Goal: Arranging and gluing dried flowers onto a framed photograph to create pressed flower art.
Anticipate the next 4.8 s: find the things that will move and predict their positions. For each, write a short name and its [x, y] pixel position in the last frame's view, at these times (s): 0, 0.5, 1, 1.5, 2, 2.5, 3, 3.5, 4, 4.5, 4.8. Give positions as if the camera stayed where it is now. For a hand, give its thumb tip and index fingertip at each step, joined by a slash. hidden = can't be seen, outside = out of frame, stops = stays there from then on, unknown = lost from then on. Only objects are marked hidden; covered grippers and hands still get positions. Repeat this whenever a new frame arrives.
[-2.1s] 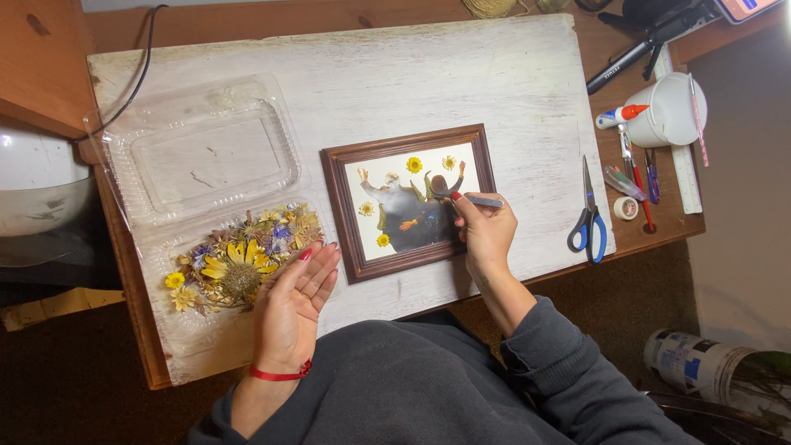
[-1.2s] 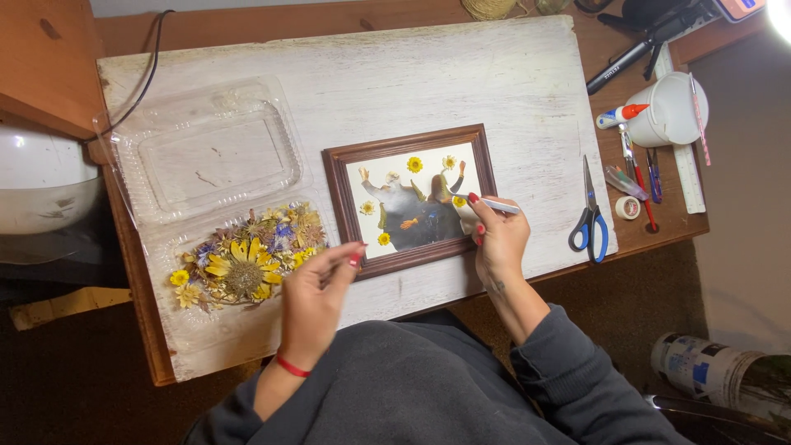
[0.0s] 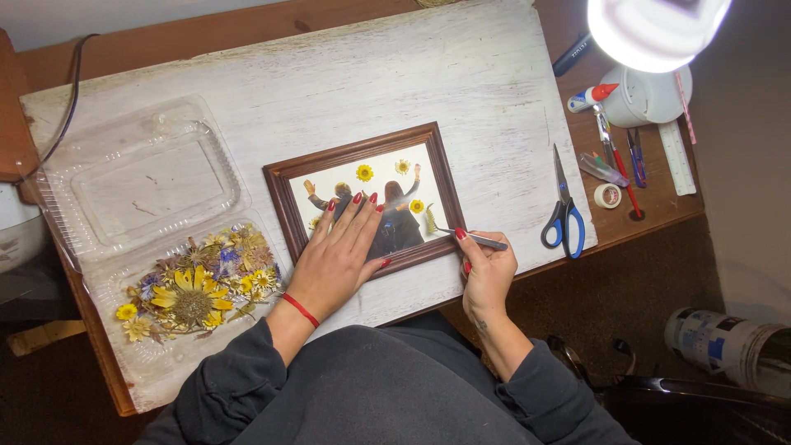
dark metal tweezers: [480, 240] [475, 247] [474, 233] [470, 235] [468, 236] [467, 235] [472, 234] [475, 227] [480, 221] [503, 191] [478, 173]
narrow dried green leaf: [429, 221] [426, 225] [425, 230] [419, 230] [420, 230] [419, 230] [421, 230] [426, 238] stops
left hand: [387, 263]/[377, 210] [398, 275]/[403, 244] [397, 276]/[402, 245] [404, 276]/[409, 244] [406, 279]/[414, 245] [409, 277]/[417, 244] [411, 283]/[417, 244] [411, 286]/[416, 246] [393, 294]/[404, 268] [298, 348]/[303, 327] [277, 370]/[280, 346]
right hand: [462, 234]/[472, 237] [460, 240]/[467, 243] [457, 232]/[468, 233] [453, 234]/[461, 234] [452, 235]/[460, 234] [452, 235]/[460, 233] [455, 234]/[466, 232] [458, 226]/[468, 226] [468, 221]/[471, 219] [496, 189]/[492, 186] [469, 174]/[466, 170]

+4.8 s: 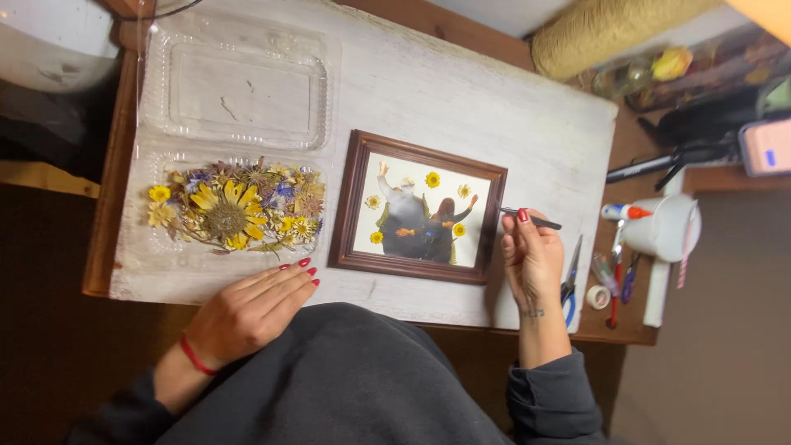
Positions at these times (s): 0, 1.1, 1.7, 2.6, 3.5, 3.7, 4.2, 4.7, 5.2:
dark metal tweezers: [533, 219] [363, 178] [296, 205] [289, 216] [319, 217] [326, 219] [328, 243] [298, 251] [313, 256]
narrow dried green leaf: hidden hidden hidden hidden [276, 248] [280, 251] [251, 237] [277, 243] [282, 241]
left hand: [293, 302]/[308, 282] [207, 304]/[213, 286] [189, 289]/[192, 269] [193, 285]/[198, 265] [207, 271]/[221, 245] [218, 273]/[235, 247] [247, 249]/[252, 239] [268, 255]/[274, 238] [273, 263]/[279, 228]
right hand: [525, 216]/[522, 212] [350, 192]/[355, 188] [287, 225]/[296, 213] [276, 234]/[298, 228] [312, 235]/[323, 227] [317, 236]/[330, 227] [326, 245]/[330, 230] [307, 270]/[293, 258] [324, 259]/[320, 252]

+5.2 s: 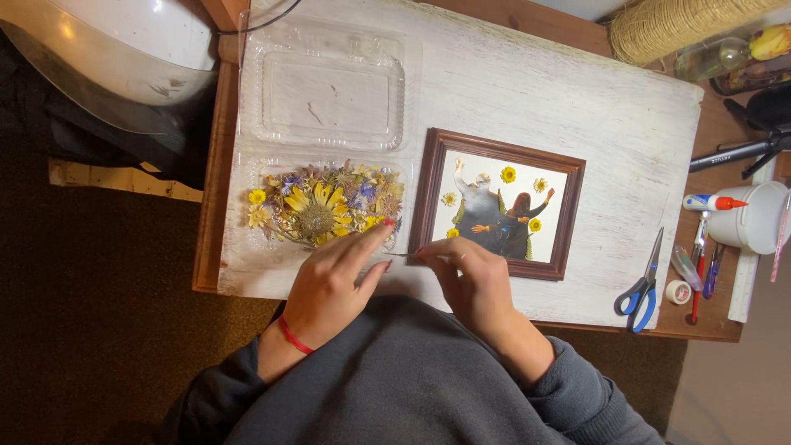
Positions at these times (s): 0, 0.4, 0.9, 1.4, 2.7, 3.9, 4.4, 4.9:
dark metal tweezers: [418, 256] [499, 241] [555, 258] [565, 255] [568, 271] [552, 231] [554, 223] [550, 224]
narrow dried green leaf: [388, 242] [443, 230] [510, 227] [520, 224] [527, 229] [510, 201] stops
left hand: [383, 264]/[391, 230] [377, 260]/[381, 228] [393, 264]/[402, 250] [406, 272]/[417, 257] [404, 291]/[416, 278] [406, 284]/[419, 268] stops
right hand: [428, 258]/[426, 252] [476, 244]/[478, 238] [531, 245]/[535, 247] [543, 240]/[545, 241] [549, 254]/[552, 256] [531, 219]/[534, 221] stops

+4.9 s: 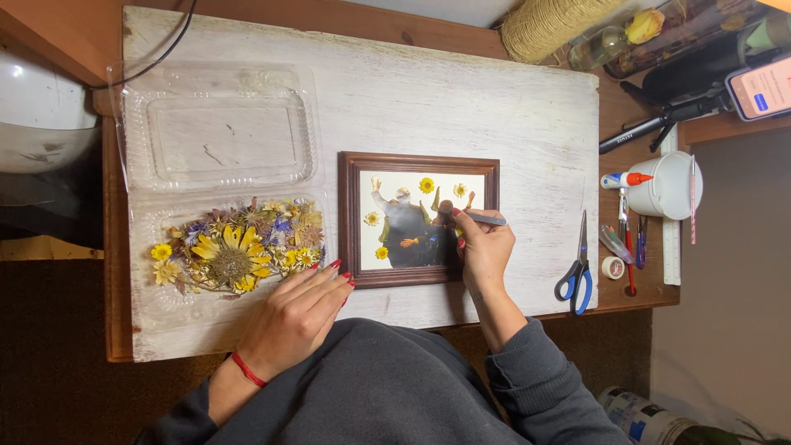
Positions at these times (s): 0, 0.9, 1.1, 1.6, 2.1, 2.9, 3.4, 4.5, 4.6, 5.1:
dark metal tweezers: [478, 219] [478, 217] [476, 217] [476, 217] [476, 221] [477, 224] [476, 227] [483, 224] [487, 224] [520, 214]
left hand: [338, 306]/[349, 285] [374, 277]/[390, 259] [419, 256]/[430, 213] [428, 260]/[435, 209] [425, 257]/[427, 207] [430, 261]/[430, 200] [431, 271]/[433, 217] [432, 275]/[433, 220] [434, 275]/[434, 220] [413, 266]/[406, 204]
right hand: [458, 213]/[465, 215] [457, 211]/[466, 214] [457, 212]/[465, 215] [456, 213]/[461, 216] [454, 215]/[462, 219] [458, 218]/[464, 223] [456, 221]/[463, 226] [463, 219]/[469, 221] [467, 219]/[475, 222] [505, 210]/[505, 214]

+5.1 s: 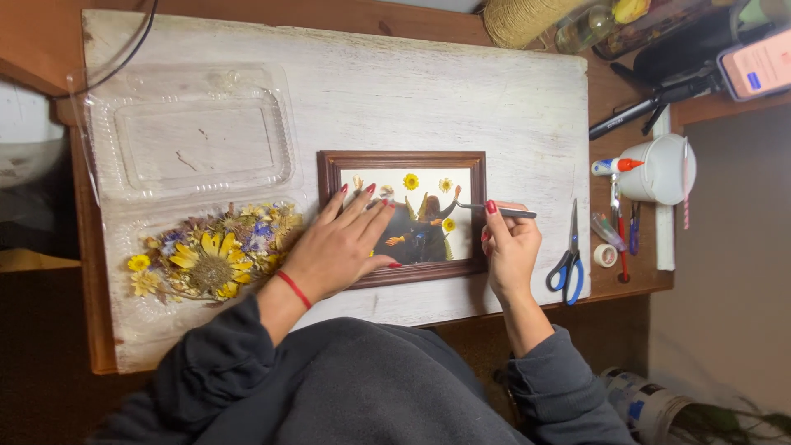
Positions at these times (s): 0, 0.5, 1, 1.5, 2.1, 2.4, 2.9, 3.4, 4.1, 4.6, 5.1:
dark metal tweezers: [504, 211] [440, 233] [429, 218] [429, 218] [437, 210] [436, 217] hidden hidden hidden [480, 241] [550, 246]
left hand: [395, 267]/[388, 203] [398, 296]/[400, 237] [402, 307]/[403, 227] [405, 306]/[409, 227] [392, 287]/[393, 219] [386, 279]/[399, 213] [393, 283]/[402, 219] [395, 286]/[404, 216] [395, 284]/[403, 215] [393, 293]/[396, 216] [326, 322]/[333, 306]
right hand: [490, 208]/[489, 211] [437, 240]/[426, 221] [417, 249]/[411, 218] [418, 248]/[420, 240] [436, 238]/[435, 231] [428, 250]/[429, 236] [425, 252]/[432, 248] [424, 251]/[433, 250] [425, 251]/[425, 238] [486, 232]/[477, 243] [580, 221]/[548, 240]

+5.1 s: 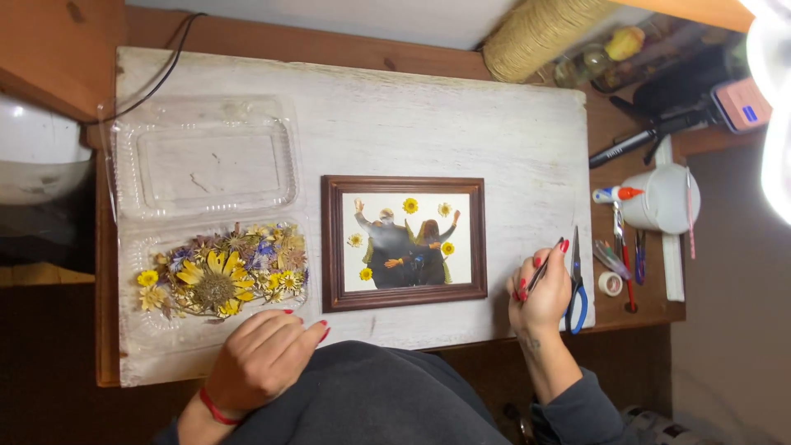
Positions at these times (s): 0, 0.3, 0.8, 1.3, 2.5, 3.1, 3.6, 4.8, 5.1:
dark metal tweezers: [541, 271] [553, 264] [457, 222] [308, 239] [266, 253] [290, 247] [260, 264] [93, 249] [91, 256]
left hand: [315, 341]/[323, 326] [291, 337]/[283, 331] [186, 377]/[175, 374] [123, 386]/[111, 383] [141, 383]/[134, 378] [157, 363]/[157, 353] [173, 357]/[176, 346] [107, 385]/[103, 374] [105, 382]/[104, 371]
right hand: [569, 247]/[539, 265] [563, 256]/[546, 262] [451, 226]/[448, 226] [298, 259]/[311, 259] [262, 270]/[270, 264] [279, 265]/[297, 268] [251, 281]/[269, 279] [94, 264]/[104, 254] [87, 273]/[108, 260]

